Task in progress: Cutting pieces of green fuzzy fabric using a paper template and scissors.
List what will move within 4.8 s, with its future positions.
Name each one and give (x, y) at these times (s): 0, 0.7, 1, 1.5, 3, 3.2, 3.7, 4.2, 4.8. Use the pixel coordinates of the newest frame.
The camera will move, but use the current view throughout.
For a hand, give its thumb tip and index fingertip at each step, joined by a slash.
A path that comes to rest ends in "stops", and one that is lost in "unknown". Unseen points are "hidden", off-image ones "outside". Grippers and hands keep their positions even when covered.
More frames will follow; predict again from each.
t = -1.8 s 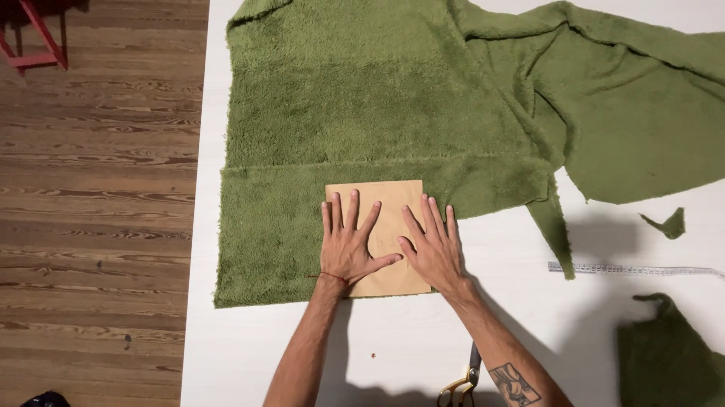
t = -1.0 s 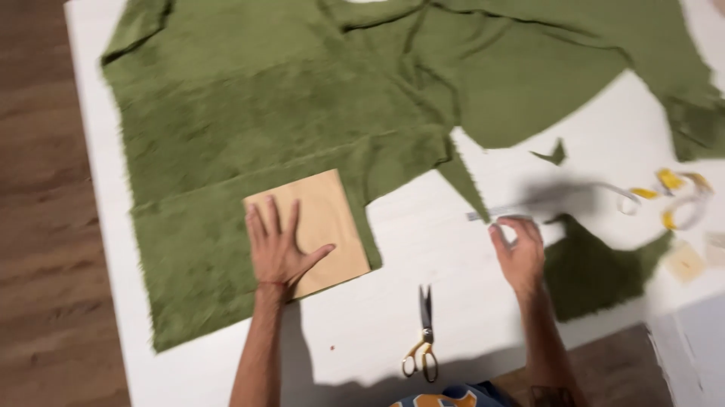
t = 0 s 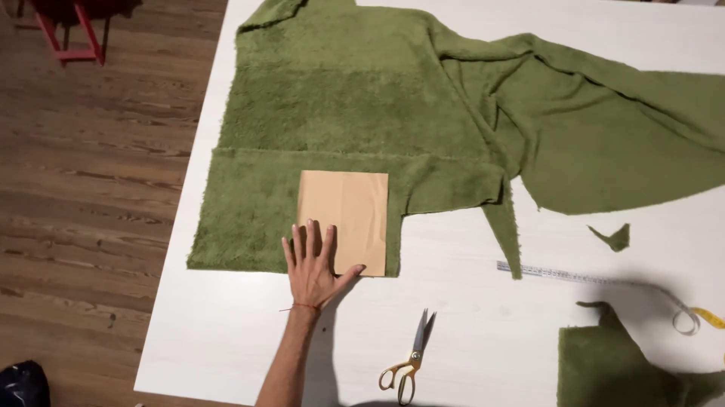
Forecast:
gold-handled scissors: (415, 360) (415, 360) (415, 360) (415, 360) (433, 360) (431, 356) (429, 358) (399, 330) (399, 312)
square wooden pattern weight: (580, 330) (332, 201) (337, 211) (347, 224) stops
left hand: (361, 267)/(329, 225) (358, 265)/(323, 226) (360, 263)/(317, 225) (360, 258)/(315, 219) (388, 272)/(381, 268) (393, 282)/(387, 273) (384, 288)/(388, 276) stops

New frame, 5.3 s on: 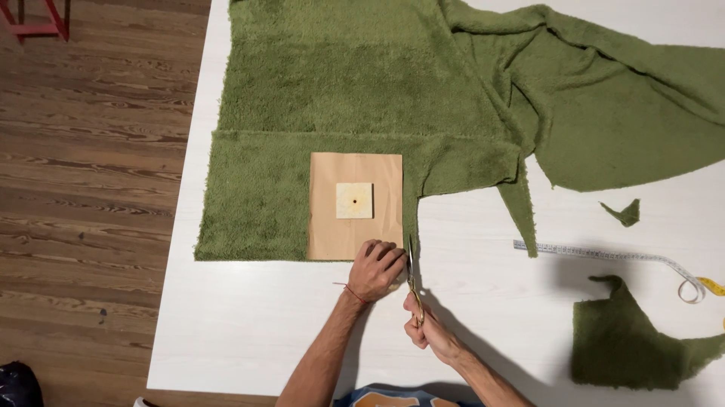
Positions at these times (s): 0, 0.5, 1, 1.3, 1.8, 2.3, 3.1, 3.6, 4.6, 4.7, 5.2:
gold-handled scissors: (412, 283) (412, 278) (411, 273) (412, 270) (412, 264) (411, 259) (406, 256) (406, 246) (409, 226) (408, 222) (408, 215)
left hand: (400, 267)/(403, 254) (401, 268)/(403, 256) (401, 269)/(402, 257) (400, 270)/(403, 258) (398, 271)/(402, 259) (407, 280)/(404, 263) stops
right hand: (412, 296)/(408, 315) (410, 292)/(408, 312) (408, 286)/(407, 305) (409, 283)/(408, 303) (411, 276)/(407, 298) (411, 269)/(404, 292) (402, 264)/(398, 281) (401, 254)/(402, 276) (405, 238)/(406, 261) (407, 234)/(405, 259) (404, 228)/(406, 251)

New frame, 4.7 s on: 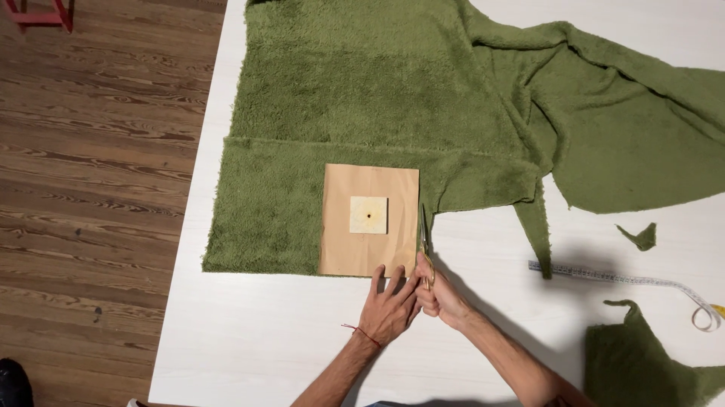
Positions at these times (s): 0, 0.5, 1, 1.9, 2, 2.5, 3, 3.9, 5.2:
gold-handled scissors: (426, 246) (426, 239) (427, 232) (427, 218) (427, 215) (425, 202) (425, 201) (425, 191) (426, 176)
right hand: (422, 256)/(420, 282) (419, 250)/(420, 274) (419, 243)/(417, 262) (420, 226)/(420, 248) (422, 222)/(421, 245) (420, 209)/(419, 232) (420, 203)/(420, 227) (418, 192)/(418, 214) (423, 171)/(422, 199)

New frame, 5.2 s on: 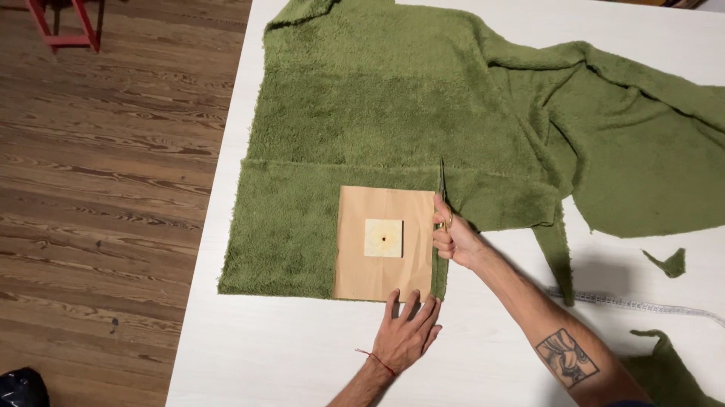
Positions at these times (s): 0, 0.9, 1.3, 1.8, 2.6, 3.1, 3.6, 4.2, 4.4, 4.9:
gold-handled scissors: (443, 200) (443, 194) (449, 223) (521, 333) (609, 334) (612, 346) (556, 344) (536, 334) stops
green fabric offcut with thin tail: hidden hidden (503, 203) (516, 205) (546, 302) (547, 323) stops
left hand: (439, 325)/(435, 299) (439, 325)/(435, 298) (441, 325)/(438, 302) (473, 201)/(475, 170) (539, 374)/(538, 362) (501, 352)/(486, 306) (432, 279)/(413, 268) (420, 272)/(412, 274) (423, 273)/(414, 275) (431, 268)/(432, 243)
right hand: (439, 196)/(438, 223) (439, 190)/(430, 214) (460, 223)/(452, 252) (547, 342)/(516, 351) (647, 361)/(591, 368) (595, 355)/(581, 366) (541, 358)/(536, 369) (525, 350)/(520, 365) stops

